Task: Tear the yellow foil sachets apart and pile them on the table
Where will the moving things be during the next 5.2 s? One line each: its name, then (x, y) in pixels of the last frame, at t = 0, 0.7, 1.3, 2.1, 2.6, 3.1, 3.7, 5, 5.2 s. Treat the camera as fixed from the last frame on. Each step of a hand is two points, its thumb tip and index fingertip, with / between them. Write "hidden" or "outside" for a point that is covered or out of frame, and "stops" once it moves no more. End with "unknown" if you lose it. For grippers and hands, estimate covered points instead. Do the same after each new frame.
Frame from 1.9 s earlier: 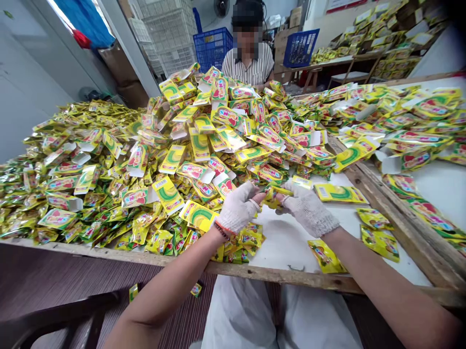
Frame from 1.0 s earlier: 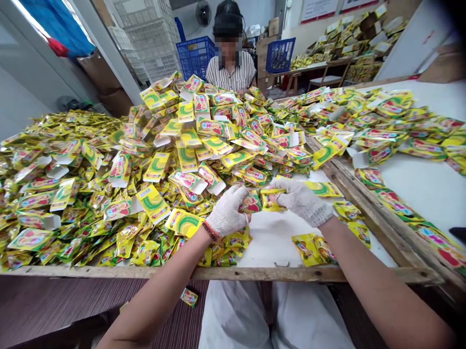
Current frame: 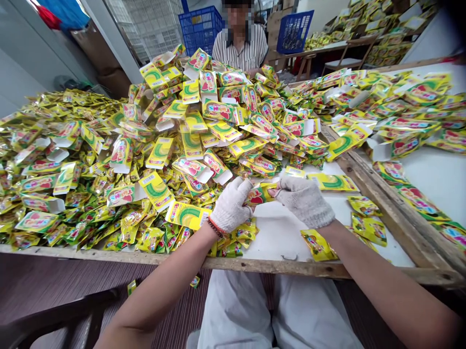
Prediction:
small yellow printed carton: (261, 194) (261, 199) (390, 76) hidden hidden hidden hidden hidden hidden
bunch of yellow foil sachets: hidden hidden hidden (260, 198) (258, 194) (259, 203) (264, 198) (270, 197) hidden
small yellow printed carton: hidden hidden hidden hidden hidden hidden (200, 197) (256, 201) (257, 195)
left hand: (252, 204)/(256, 186) (260, 205)/(262, 184) (227, 175)/(224, 181) (245, 184)/(240, 179) (254, 188)/(245, 183) (264, 201)/(259, 193) (211, 219)/(206, 183) (248, 210)/(252, 190) (246, 206)/(248, 187)
right hand: (273, 189)/(284, 197) (261, 203)/(269, 209) (349, 145)/(331, 145) (260, 197)/(261, 199) (262, 190)/(263, 196) (261, 196)/(259, 193) (258, 194)/(254, 193) (270, 192)/(269, 196) (269, 187)/(269, 187)

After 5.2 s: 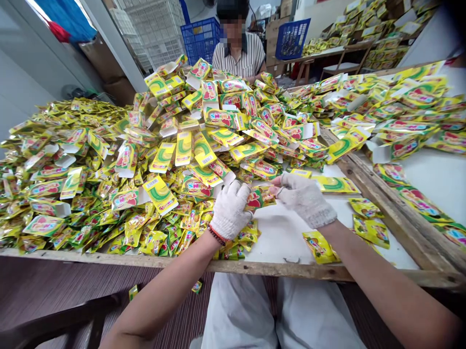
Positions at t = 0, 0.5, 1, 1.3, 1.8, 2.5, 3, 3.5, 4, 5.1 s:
bunch of yellow foil sachets: hidden hidden hidden hidden (276, 182) (263, 185) (260, 190) (275, 181) (278, 178) (272, 188)
small yellow printed carton: hidden hidden hidden hidden hidden hidden hidden (223, 138) (252, 184) (255, 194)
left hand: (248, 208)/(250, 190) (258, 215)/(257, 194) (190, 224)/(187, 217) (232, 229)/(236, 215) (241, 220)/(233, 220) (260, 187)/(253, 168) (258, 186)/(252, 177) (230, 163)/(236, 150) (257, 192)/(250, 169) (253, 209)/(255, 184)
right hand: (271, 190)/(271, 190) (260, 203)/(264, 210) (343, 158)/(318, 162) (252, 185)/(241, 179) (280, 175)/(278, 174) (271, 180)/(273, 188) (269, 183)/(267, 186) (273, 177)/(270, 174) (279, 171)/(275, 167) (271, 187)/(271, 187)

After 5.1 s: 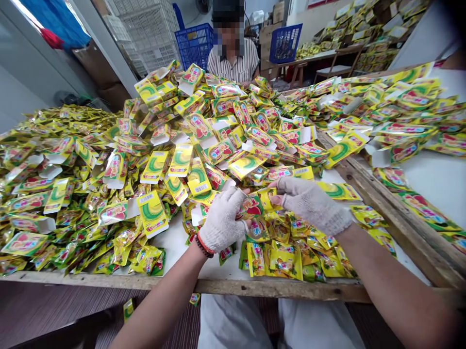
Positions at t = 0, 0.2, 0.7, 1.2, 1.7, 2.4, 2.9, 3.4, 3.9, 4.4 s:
small yellow printed carton: (251, 206) (254, 207) (248, 197) (264, 177) hidden hidden hidden hidden hidden hidden
small yellow printed carton: hidden hidden hidden hidden (245, 189) (244, 221) (240, 223) (238, 223) (249, 184) hidden
small green foil sachet: (226, 253) (226, 253) (226, 253) (226, 253) (226, 253) (226, 253) (226, 253) (226, 253) (226, 253) (231, 240)
left hand: (250, 222)/(251, 194) (250, 221)/(251, 193) (251, 207)/(245, 185) (227, 220)/(220, 206) (241, 190)/(247, 173) (241, 193)/(263, 198) (241, 195)/(260, 203) (241, 195)/(259, 209) (232, 195)/(247, 220) (235, 244)/(225, 241)
right hand: (268, 198)/(268, 198) (266, 200)/(270, 205) (255, 202)/(259, 211) (279, 181)/(286, 192) (278, 198)/(273, 181) (267, 211)/(251, 202) (263, 220)/(247, 215) unknown

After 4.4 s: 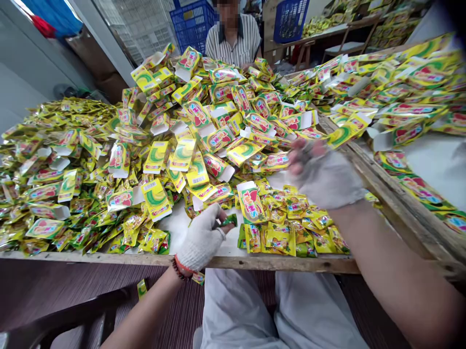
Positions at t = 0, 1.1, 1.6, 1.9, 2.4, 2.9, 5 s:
small green foil sachet: (229, 221) (244, 182) (244, 184) hidden hidden hidden hidden
bunch of yellow foil sachets: hidden hidden hidden (260, 182) (272, 165) (286, 162) hidden
small yellow printed carton: (251, 203) (251, 203) (251, 203) (251, 203) (251, 203) (260, 181) (344, 91)
left hand: (234, 224)/(225, 222) (256, 183)/(248, 175) (256, 186)/(255, 183) (253, 184)/(256, 183) (249, 181)/(240, 186) (260, 193)/(253, 177) (243, 173)/(242, 182)
right hand: (318, 144)/(303, 149) (273, 191)/(276, 196) unknown

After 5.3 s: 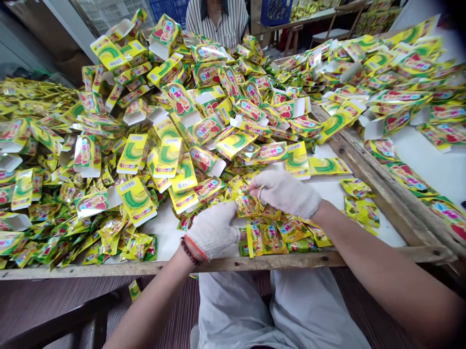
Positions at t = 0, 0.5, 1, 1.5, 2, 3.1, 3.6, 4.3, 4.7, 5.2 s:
bunch of yellow foil sachets: (251, 202) (258, 197) (262, 177) (252, 184) (263, 177) hidden (275, 166) (266, 181) hidden hidden
small yellow printed carton: (209, 188) (209, 188) (209, 188) hidden hidden (230, 186) (236, 183) (240, 186) (245, 191) (243, 182)
left hand: (240, 229)/(236, 222) (253, 242)/(260, 225) (235, 221)/(231, 223) (249, 185)/(235, 185) (220, 200)/(213, 193) (245, 190)/(237, 186) (235, 197)/(228, 172) (237, 202)/(236, 182) (240, 204)/(239, 182) (244, 194)/(236, 169)
right hand: (254, 191)/(253, 191) (258, 195)/(251, 188) (259, 181)/(263, 181) (253, 188)/(256, 187) (258, 178)/(258, 177) unknown

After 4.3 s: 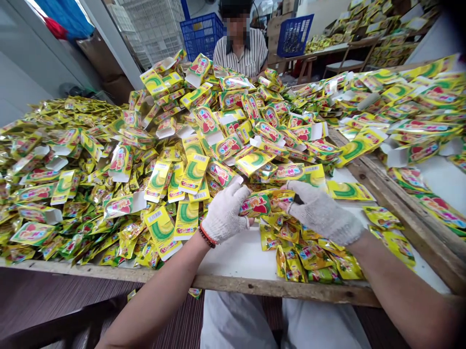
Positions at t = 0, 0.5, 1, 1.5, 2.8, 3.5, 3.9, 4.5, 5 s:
bunch of yellow foil sachets: hidden hidden hidden hidden (284, 183) (265, 213) (264, 204) (269, 203) (274, 200)
small yellow printed carton: hidden hidden hidden hidden hidden hidden hidden (218, 173) (245, 201)
left hand: (252, 219)/(252, 199) (255, 221)/(255, 199) (261, 212)/(254, 187) (240, 191)/(235, 196) (244, 209)/(244, 203) (257, 204)/(249, 204) (258, 203)/(246, 202) (224, 182)/(220, 166) (250, 215)/(247, 183)
right hand: (278, 201)/(277, 192) (278, 201)/(287, 207) (266, 203)/(276, 213) unknown

